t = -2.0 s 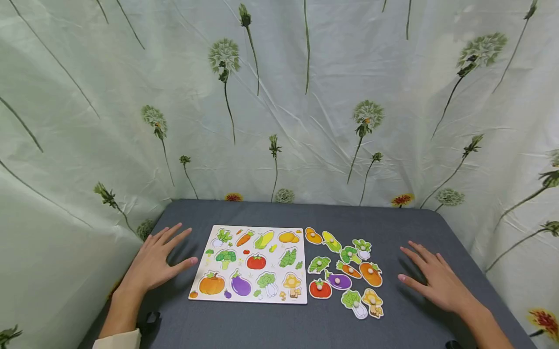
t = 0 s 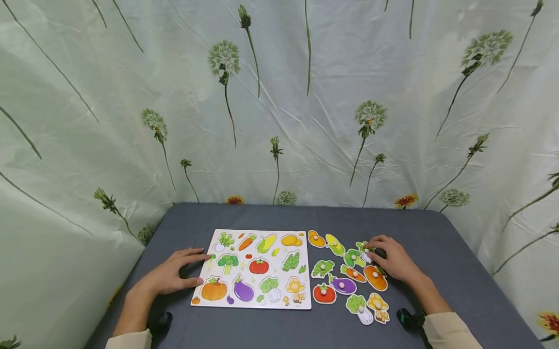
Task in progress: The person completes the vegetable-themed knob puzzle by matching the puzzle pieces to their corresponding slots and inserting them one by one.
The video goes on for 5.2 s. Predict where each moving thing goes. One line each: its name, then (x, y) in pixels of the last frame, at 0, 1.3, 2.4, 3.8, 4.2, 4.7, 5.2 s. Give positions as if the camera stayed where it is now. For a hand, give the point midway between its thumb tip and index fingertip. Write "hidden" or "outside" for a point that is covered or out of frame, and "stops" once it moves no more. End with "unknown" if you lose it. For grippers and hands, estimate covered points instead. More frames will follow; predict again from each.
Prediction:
white radish puzzle piece: (365, 252) (341, 242) (281, 238) (219, 244) stops
right hand: (365, 253) (340, 244) (278, 240) (216, 246) (216, 245) (217, 245) (220, 241)

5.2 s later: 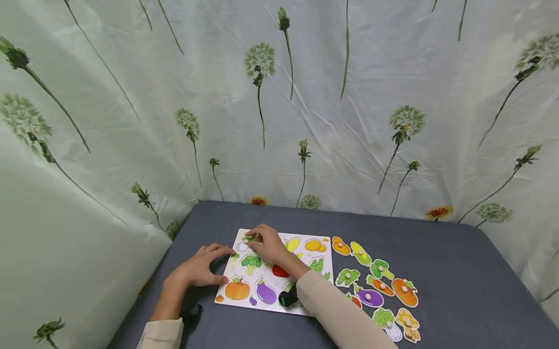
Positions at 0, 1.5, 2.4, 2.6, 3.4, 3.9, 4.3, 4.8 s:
right hand: (244, 241) (343, 247) (383, 272) (380, 278) (381, 290) stops

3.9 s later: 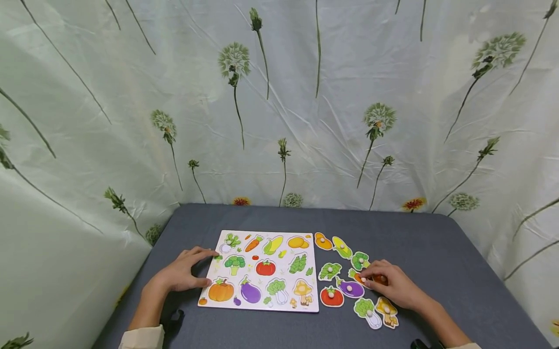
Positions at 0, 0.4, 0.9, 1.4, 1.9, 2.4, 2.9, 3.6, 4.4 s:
orange carrot puzzle piece: (360, 278) (360, 278) (364, 276) (367, 265) (356, 254) (342, 246) (326, 240) (303, 235) (276, 234)
right hand: (361, 281) (361, 282) (363, 280) (366, 269) (355, 258) (340, 249) (324, 244) (300, 239) (272, 237)

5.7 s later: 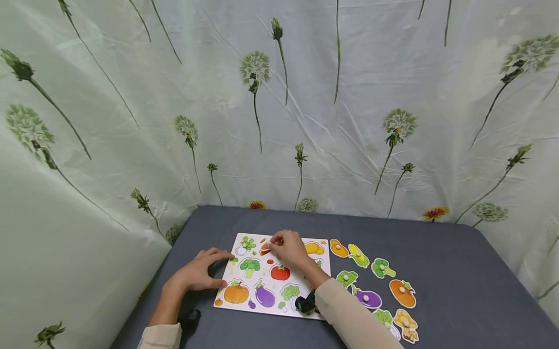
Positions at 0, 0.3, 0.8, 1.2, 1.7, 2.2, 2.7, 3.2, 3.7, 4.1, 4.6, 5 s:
right hand: (265, 247) (264, 249) (262, 251) (263, 250) (263, 251) (264, 250) (273, 247) (295, 244) (315, 246) (329, 246) (341, 249) (347, 250)

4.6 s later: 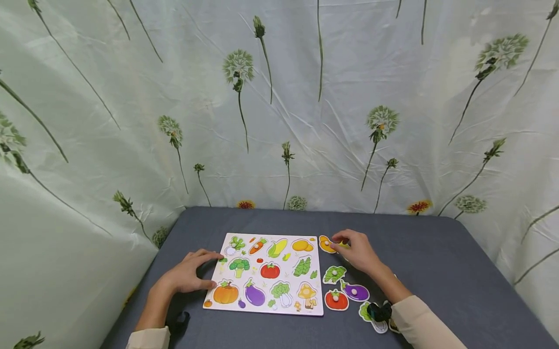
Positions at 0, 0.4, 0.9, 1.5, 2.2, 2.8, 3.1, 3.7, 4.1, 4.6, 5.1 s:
yellow corn puzzle piece: (344, 246) (344, 246) (346, 250) (346, 251) (347, 251) (345, 249) (342, 248) (332, 246) (322, 244) (311, 242) (300, 242)
right hand: (329, 245) (335, 246) (338, 250) (344, 252) (345, 253) (344, 250) (341, 249) (332, 247) (322, 245) (312, 243) (301, 243)

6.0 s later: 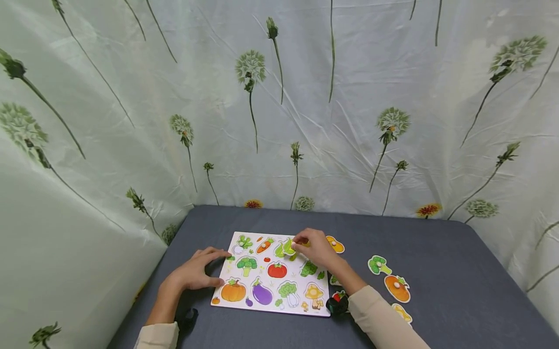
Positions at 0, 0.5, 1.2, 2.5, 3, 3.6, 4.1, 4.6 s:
right hand: (289, 247) (281, 250) (280, 249) (281, 250) (286, 250) (300, 249) (317, 247) (331, 245)

